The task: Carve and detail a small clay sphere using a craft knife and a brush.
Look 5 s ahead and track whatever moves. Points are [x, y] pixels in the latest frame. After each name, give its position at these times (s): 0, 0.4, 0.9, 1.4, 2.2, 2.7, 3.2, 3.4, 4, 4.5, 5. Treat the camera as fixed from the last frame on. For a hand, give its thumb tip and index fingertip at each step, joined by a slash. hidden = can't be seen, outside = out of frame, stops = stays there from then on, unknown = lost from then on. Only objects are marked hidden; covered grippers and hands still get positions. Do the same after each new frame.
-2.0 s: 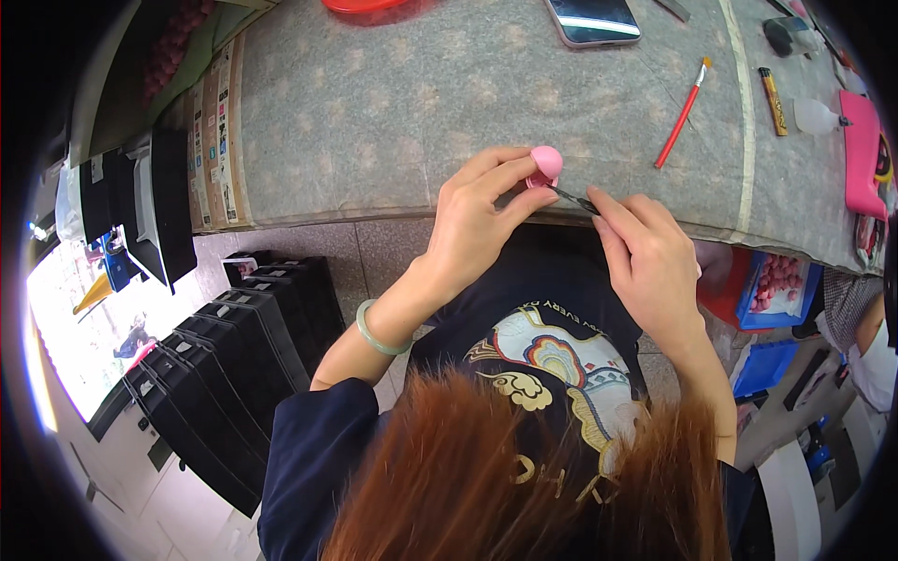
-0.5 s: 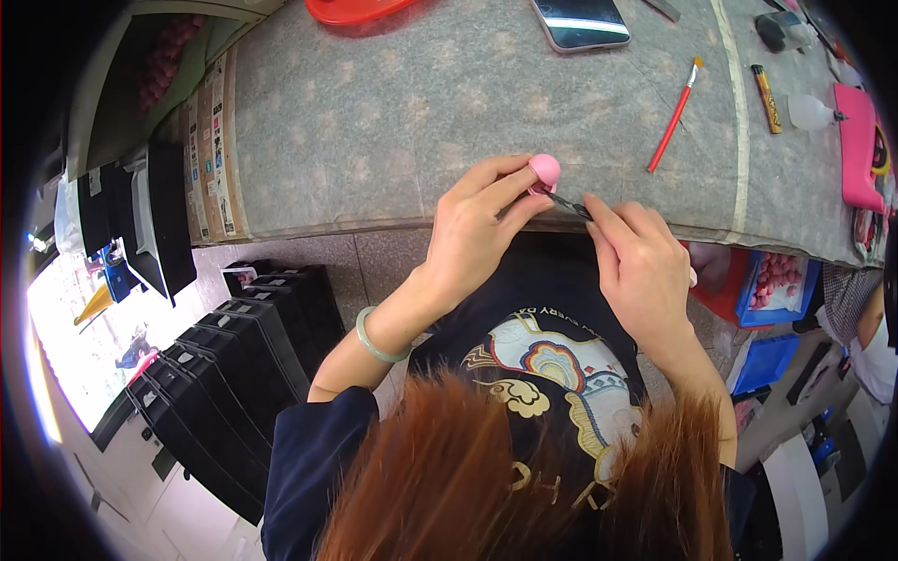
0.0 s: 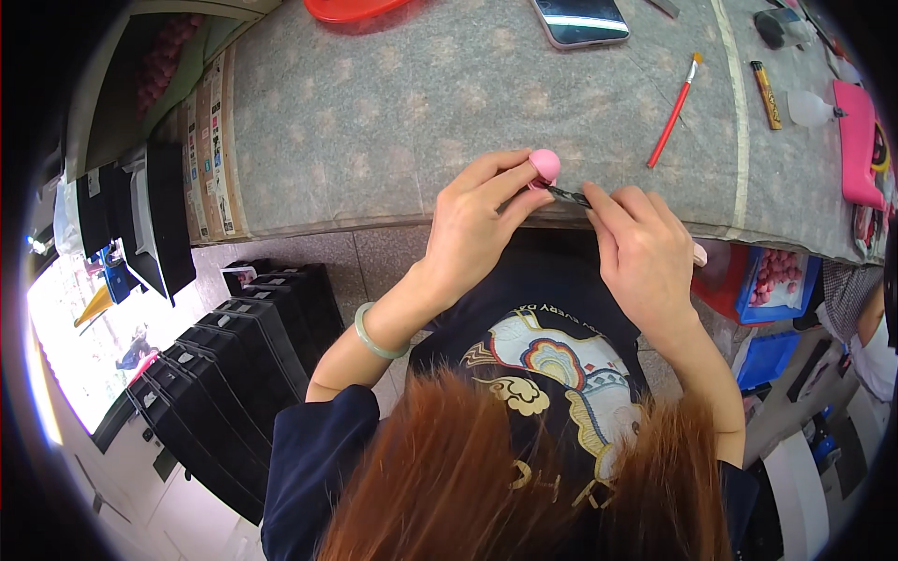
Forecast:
pink split sphere: [543, 168] [543, 168] [544, 167] [543, 165] [540, 164] [539, 162] [559, 172] [575, 184] [604, 217] [602, 225] [575, 221]
craft knife with pale pink handle: [586, 202] [587, 200] [588, 192] [587, 187] [641, 184] [642, 181] [723, 136] [734, 149] stops
left hand: [541, 196]/[541, 163] [543, 195]/[541, 162] [541, 193]/[540, 163] [542, 195]/[541, 164] [539, 194]/[536, 164] [539, 190]/[534, 164] [547, 198]/[554, 172] [560, 210]/[573, 182] [600, 229]/[607, 226] [590, 233]/[595, 231] [564, 234]/[570, 222]
right hand: [601, 219]/[595, 191] [604, 217]/[597, 188] [606, 208]/[598, 182] [605, 204]/[598, 178] [606, 194]/[597, 170] [607, 192]/[598, 168] [725, 154]/[725, 127] [698, 160]/[710, 110] [592, 247]/[596, 179] [597, 252]/[612, 197] [590, 245]/[603, 228]

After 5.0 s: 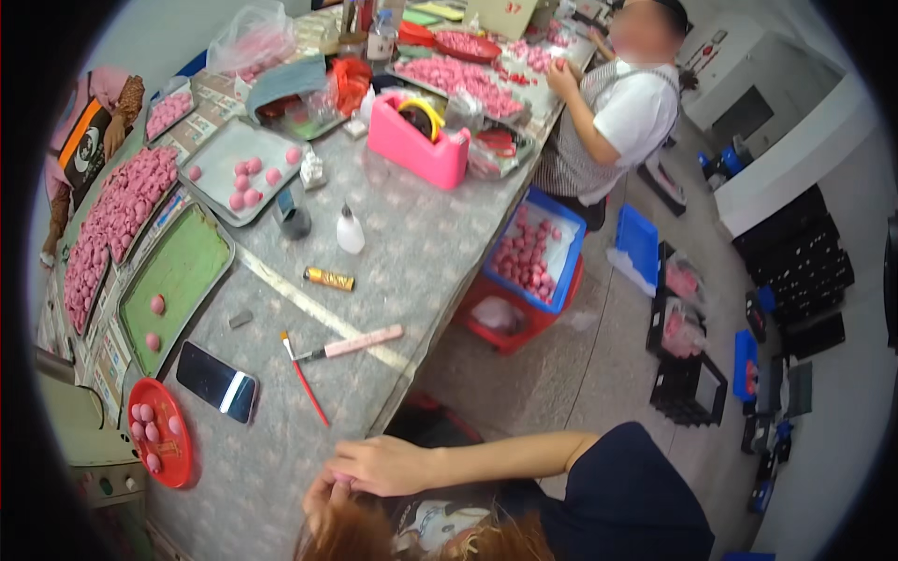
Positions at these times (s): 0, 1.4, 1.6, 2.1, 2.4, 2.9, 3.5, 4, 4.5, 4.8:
pink split sphere: [342, 480] [438, 408] [516, 393] [637, 476] [415, 439] [338, 468] stops
left hand: [354, 486]/[352, 475] [420, 451]/[418, 460] [403, 460]/[411, 453] [422, 457]/[431, 452] [370, 470]/[372, 452] [318, 478]/[327, 449] [327, 471]/[337, 459] [324, 465]/[344, 455] [320, 468]/[337, 445] [333, 478]/[340, 452]
right hand: [353, 485]/[345, 474] [426, 432]/[424, 387] [516, 403]/[532, 383] [635, 473]/[639, 467] [422, 459]/[411, 417] [353, 484]/[327, 455] [351, 478]/[328, 456] [353, 469]/[332, 451] [358, 479]/[324, 451] [367, 484]/[332, 452]

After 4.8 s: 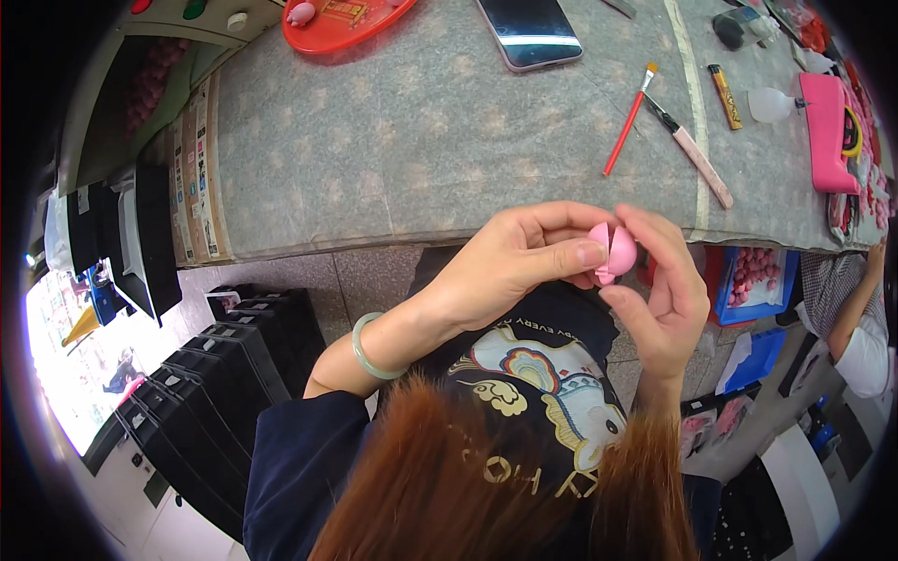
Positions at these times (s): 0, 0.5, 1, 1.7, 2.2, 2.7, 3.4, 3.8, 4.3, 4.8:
pink split sphere: [612, 251] [615, 277] [577, 238] [652, 218] [708, 267] [590, 261] [644, 273] [715, 281] [650, 243] [661, 246]
left hand: [596, 246]/[614, 225] [608, 278]/[618, 259] [598, 276]/[597, 217] [661, 193]/[667, 216] [711, 298]/[725, 248] [602, 286]/[603, 234] [649, 297]/[667, 254] [711, 301]/[734, 268] [644, 235]/[676, 219] [661, 239]/[685, 217]
right hand: [603, 290]/[624, 222] [613, 296]/[614, 246] [613, 271]/[635, 225] [675, 269]/[721, 240] [731, 290]/[737, 263] [626, 242]/[584, 231] [681, 265]/[645, 236] [740, 284]/[720, 248] [626, 265]/[687, 240] [642, 251]/[681, 228]

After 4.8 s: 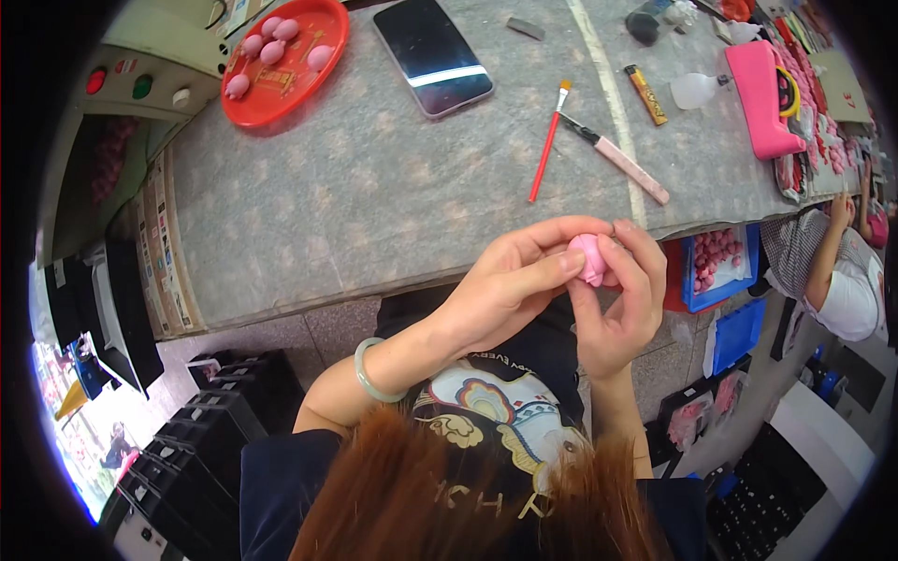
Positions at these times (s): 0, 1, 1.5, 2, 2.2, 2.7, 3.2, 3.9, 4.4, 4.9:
pink split sphere: [588, 259] [516, 264] [511, 254] [465, 266] [487, 246] [491, 256] [508, 264] [515, 272] [516, 276] [487, 252]
left hand: [581, 255]/[608, 227] [511, 277]/[532, 229] [509, 268]/[520, 226] [465, 260]/[476, 242] [496, 250]/[495, 221] [505, 278]/[503, 231] [514, 287]/[506, 240] [508, 296]/[507, 243] [507, 299]/[508, 248] [479, 263]/[491, 221]
right hand: [574, 267]/[604, 239] [511, 272]/[527, 233] [504, 275]/[522, 230] [802, 199]/[822, 194] [813, 171]/[828, 153] [510, 282]/[523, 233] [514, 281]/[522, 229] [533, 296]/[535, 249] [540, 299]/[538, 250] [544, 256]/[550, 212]

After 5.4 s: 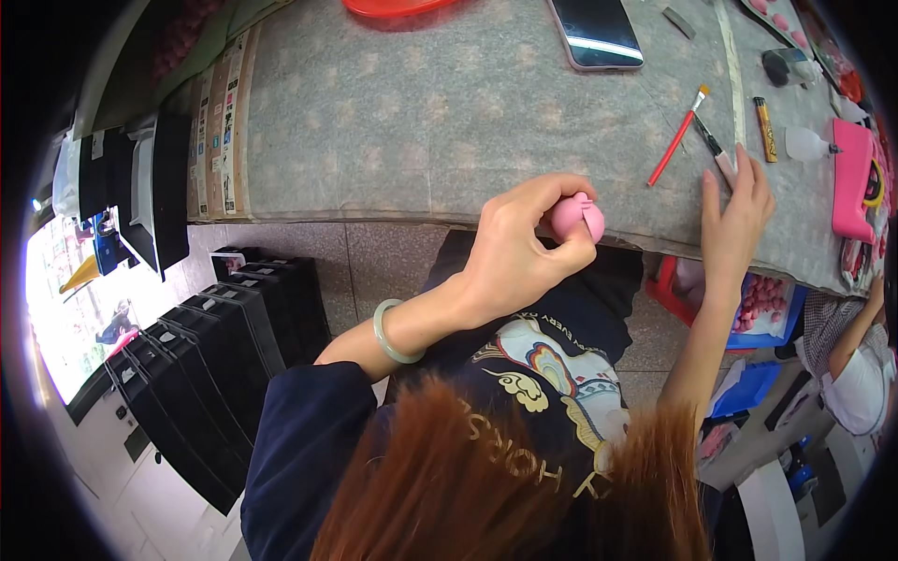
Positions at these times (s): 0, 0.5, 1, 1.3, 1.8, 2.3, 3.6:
pink split sphere: [577, 220] [603, 202] [625, 204] [589, 213] [591, 252] [581, 257] [568, 261]
craft knife with pale pink handle: [725, 165] [669, 210] [661, 225] [649, 247] [626, 285] [602, 322] [611, 278]
left hand: [575, 229]/[583, 192] [607, 208]/[604, 176] [609, 191]/[619, 187] [591, 209]/[607, 202] [593, 230]/[610, 230] [593, 245]/[605, 254] [585, 244]/[593, 249]
right hand: [722, 173]/[743, 153] [662, 200]/[670, 172] [627, 211]/[634, 188] [580, 243]/[601, 224] [598, 284]/[632, 256] [572, 283]/[591, 272] [630, 305]/[621, 269]

